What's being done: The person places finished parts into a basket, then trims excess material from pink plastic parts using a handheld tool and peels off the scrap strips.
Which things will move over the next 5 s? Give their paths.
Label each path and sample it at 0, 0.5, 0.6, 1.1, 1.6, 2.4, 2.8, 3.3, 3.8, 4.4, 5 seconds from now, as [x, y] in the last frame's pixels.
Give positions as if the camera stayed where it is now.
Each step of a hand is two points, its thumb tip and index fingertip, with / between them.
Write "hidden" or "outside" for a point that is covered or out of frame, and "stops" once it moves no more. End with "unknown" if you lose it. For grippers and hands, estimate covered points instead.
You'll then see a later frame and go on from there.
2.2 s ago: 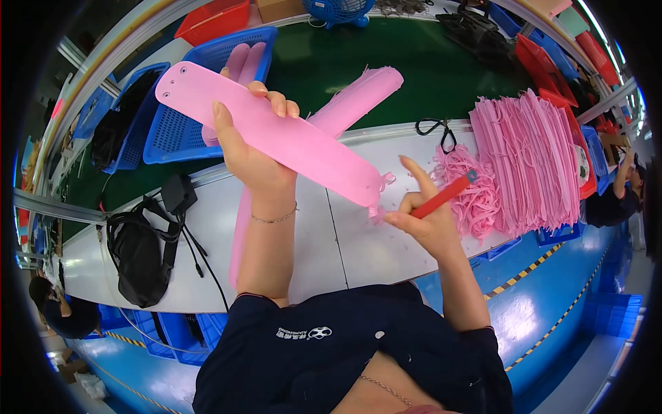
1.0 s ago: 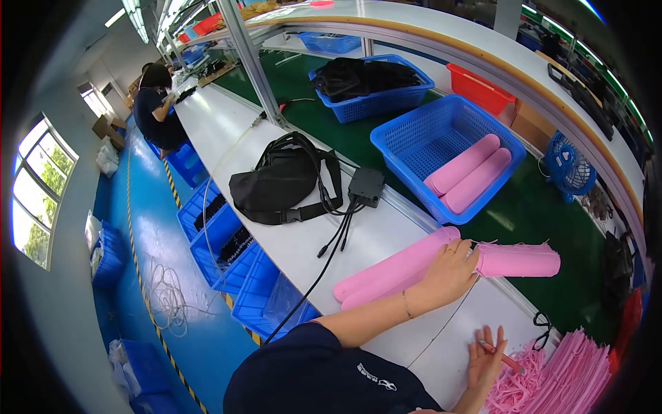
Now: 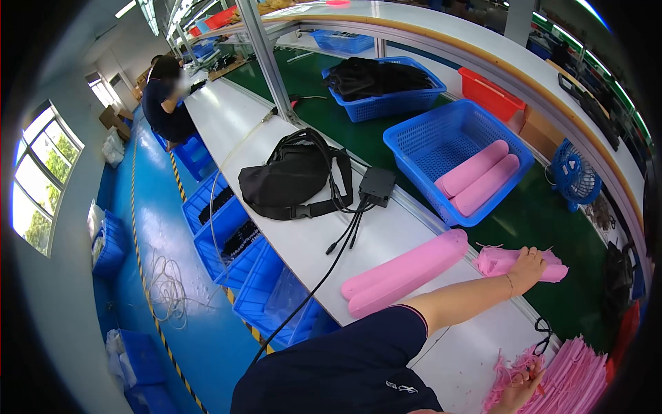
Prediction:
red-handled trimming knife: [534, 381] [565, 372] [557, 371] [548, 377] [533, 384] [504, 390] [547, 393] [540, 379] [509, 379] [510, 373] [544, 381]
long pink plastic part: [524, 264] [512, 346] [496, 352] [463, 337] [464, 344] [457, 338] [462, 342] [463, 347] [457, 349] [455, 353] [452, 356]
left hand: [533, 272]/[537, 262] [492, 366]/[524, 352] [501, 364]/[527, 349] [500, 338]/[511, 328] [500, 349]/[510, 336] [500, 343]/[509, 335] [502, 345]/[513, 338] [503, 359]/[514, 349] [488, 349]/[503, 342] [485, 353]/[496, 347] [485, 349]/[493, 345]
right hand: [546, 372]/[543, 362] [552, 353]/[550, 354] [538, 356]/[540, 353] [547, 360]/[535, 354] [529, 355]/[534, 347] [523, 359]/[532, 349] [553, 365]/[554, 357] [536, 350]/[539, 342] [525, 342]/[530, 330] [521, 345]/[523, 334] [539, 363]/[540, 363]

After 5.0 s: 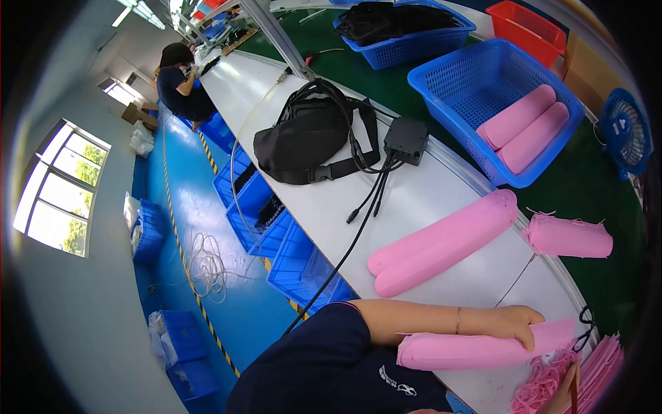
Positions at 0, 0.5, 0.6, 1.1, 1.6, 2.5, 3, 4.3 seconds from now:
red-handled trimming knife: [574, 391] [572, 388] [573, 387] [569, 407] hidden outside [545, 376] [556, 383]
long pink plastic part: [488, 348] [525, 345] [525, 349] [538, 357] [543, 373] [547, 217] [566, 235] [467, 252]
pink scrap strip: hidden hidden hidden hidden [591, 375] [541, 329] [524, 358] hidden
left hand: [526, 351]/[535, 345] [550, 347]/[557, 336] [544, 353]/[553, 338] [520, 372]/[564, 338] [526, 378]/[566, 356] [524, 124]/[550, 112] [556, 142]/[577, 135] [574, 244]/[582, 232]
right hand: [575, 368]/[577, 367] [580, 371]/[583, 354] [580, 371]/[584, 354] [579, 378]/[583, 364] [580, 391]/[589, 385] [550, 402]/[551, 398] [534, 364]/[513, 381] [567, 376]/[569, 357]

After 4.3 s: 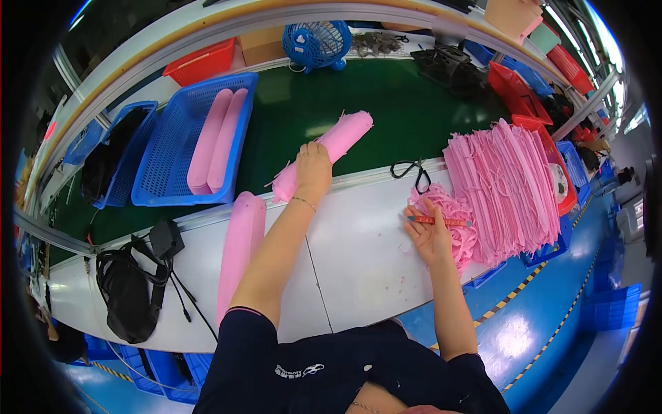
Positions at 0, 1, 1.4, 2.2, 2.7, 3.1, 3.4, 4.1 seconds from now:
red-handled trimming knife: [440, 220] [459, 236] [462, 234] [440, 269] [494, 205] [465, 222] [459, 223] [426, 259]
long pink plastic part: [327, 150] [360, 251] [361, 254] [345, 264] [343, 265] [358, 261] [360, 264] [352, 271]
left hand: [324, 158]/[320, 145] [362, 262]/[362, 227] [362, 271]/[366, 233] [346, 271]/[357, 240] [341, 266]/[356, 240] [364, 273]/[368, 239] [366, 278]/[371, 241] [367, 280]/[372, 246]
right hand: [439, 208]/[423, 201] [430, 219]/[428, 205] [431, 215]/[430, 202] [428, 228]/[418, 213] [474, 180]/[476, 170] [433, 206]/[428, 196] [421, 208]/[417, 198] [415, 216]/[414, 203]

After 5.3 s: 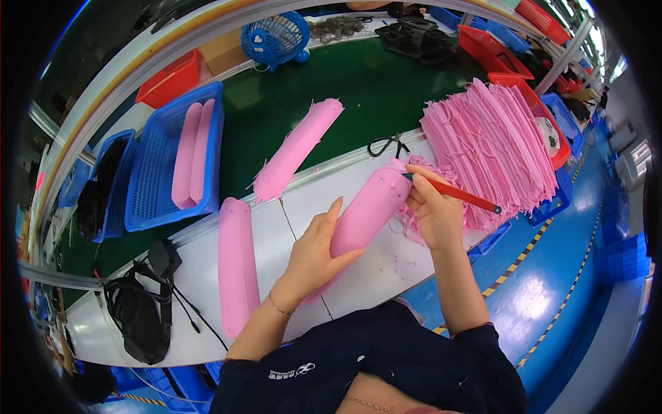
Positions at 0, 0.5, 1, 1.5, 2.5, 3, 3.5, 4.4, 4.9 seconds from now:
red-handled trimming knife: [455, 193] [453, 223] [425, 220] [456, 214] [453, 185] [427, 205] [459, 203] [446, 205] [444, 211]
long pink plastic part: [355, 228] [351, 233] [212, 208] [191, 209] [235, 265] [242, 266] stops
long pink plastic part: [297, 148] [297, 148] [297, 148] [297, 148] [297, 148] [298, 146] [328, 140] [343, 242] [342, 245]
pink scrap strip: hidden [400, 173] [338, 215] hidden hidden hidden hidden hidden hidden
left hand: [358, 252]/[339, 201] [365, 246]/[348, 205] [258, 223]/[221, 162] [141, 207]/[153, 164] [272, 212]/[260, 193] [304, 147]/[296, 139] [336, 154]/[328, 122] [348, 240]/[353, 215] [346, 242]/[351, 215]
right hand: [421, 178]/[409, 167] [413, 192]/[411, 177] [392, 218]/[387, 212] [435, 204]/[433, 202] [431, 173]/[420, 174] [405, 189]/[392, 183] [438, 188]/[423, 181] [409, 189]/[407, 176] [407, 192]/[407, 180]

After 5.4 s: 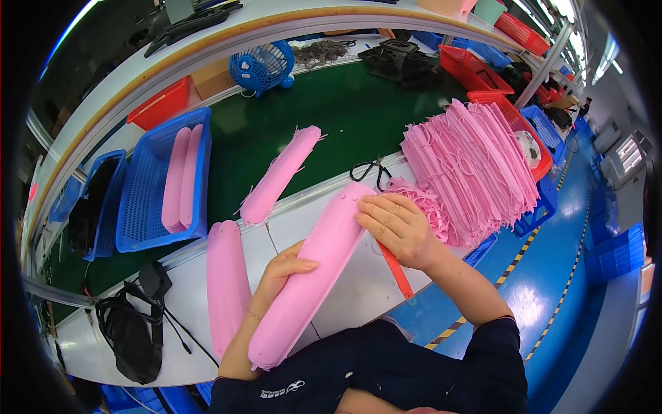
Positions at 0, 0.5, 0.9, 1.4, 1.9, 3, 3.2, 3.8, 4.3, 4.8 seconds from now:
red-handled trimming knife: [393, 264] [438, 217] [431, 225] [417, 230] [416, 231] [438, 232] [434, 223] [424, 223] [431, 246] [422, 226]
long pink plastic part: [313, 275] [318, 283] [324, 280] [319, 283] [317, 284] [327, 289] [315, 282] [337, 261] [338, 262] [332, 265]
pink scrap strip: hidden hidden hidden hidden hidden hidden hidden hidden [379, 205] [382, 240]
left hand: [314, 263]/[328, 240] [321, 266]/[335, 244] [338, 270]/[344, 251] [340, 277]/[345, 253] [338, 278]/[344, 255] [337, 279]/[346, 259] [325, 273]/[333, 253] [347, 277]/[327, 227] [348, 275]/[333, 233] [341, 277]/[327, 234]
right hand: [377, 228]/[364, 214] [415, 196]/[415, 185] [395, 215]/[390, 204] [378, 220]/[371, 210] [376, 219]/[369, 210] [418, 196]/[420, 185] [417, 205]/[417, 197] [394, 209]/[382, 198] [391, 222]/[388, 209] [381, 223]/[373, 216]

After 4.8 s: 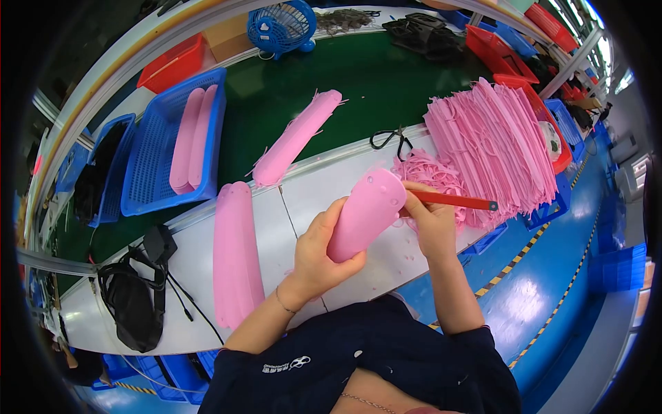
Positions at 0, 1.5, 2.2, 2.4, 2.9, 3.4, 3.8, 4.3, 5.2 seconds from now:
red-handled trimming knife: [447, 200] [376, 176] [465, 178] [367, 219] [414, 192] [447, 173] stops
long pink plastic part: [357, 230] [245, 235] [253, 253] [243, 246] stops
pink scrap strip: [403, 210] [350, 212] [407, 176] hidden hidden hidden hidden hidden hidden
left hand: [357, 246]/[347, 198] [263, 168]/[308, 157] [267, 234]/[233, 211] [265, 220]/[239, 195] unknown
right hand: [404, 192]/[396, 184] [367, 179]/[367, 170] [442, 177]/[430, 174] [352, 219]/[332, 220] [429, 165]/[418, 162] [427, 168]/[417, 166] [427, 169]/[414, 167] stops

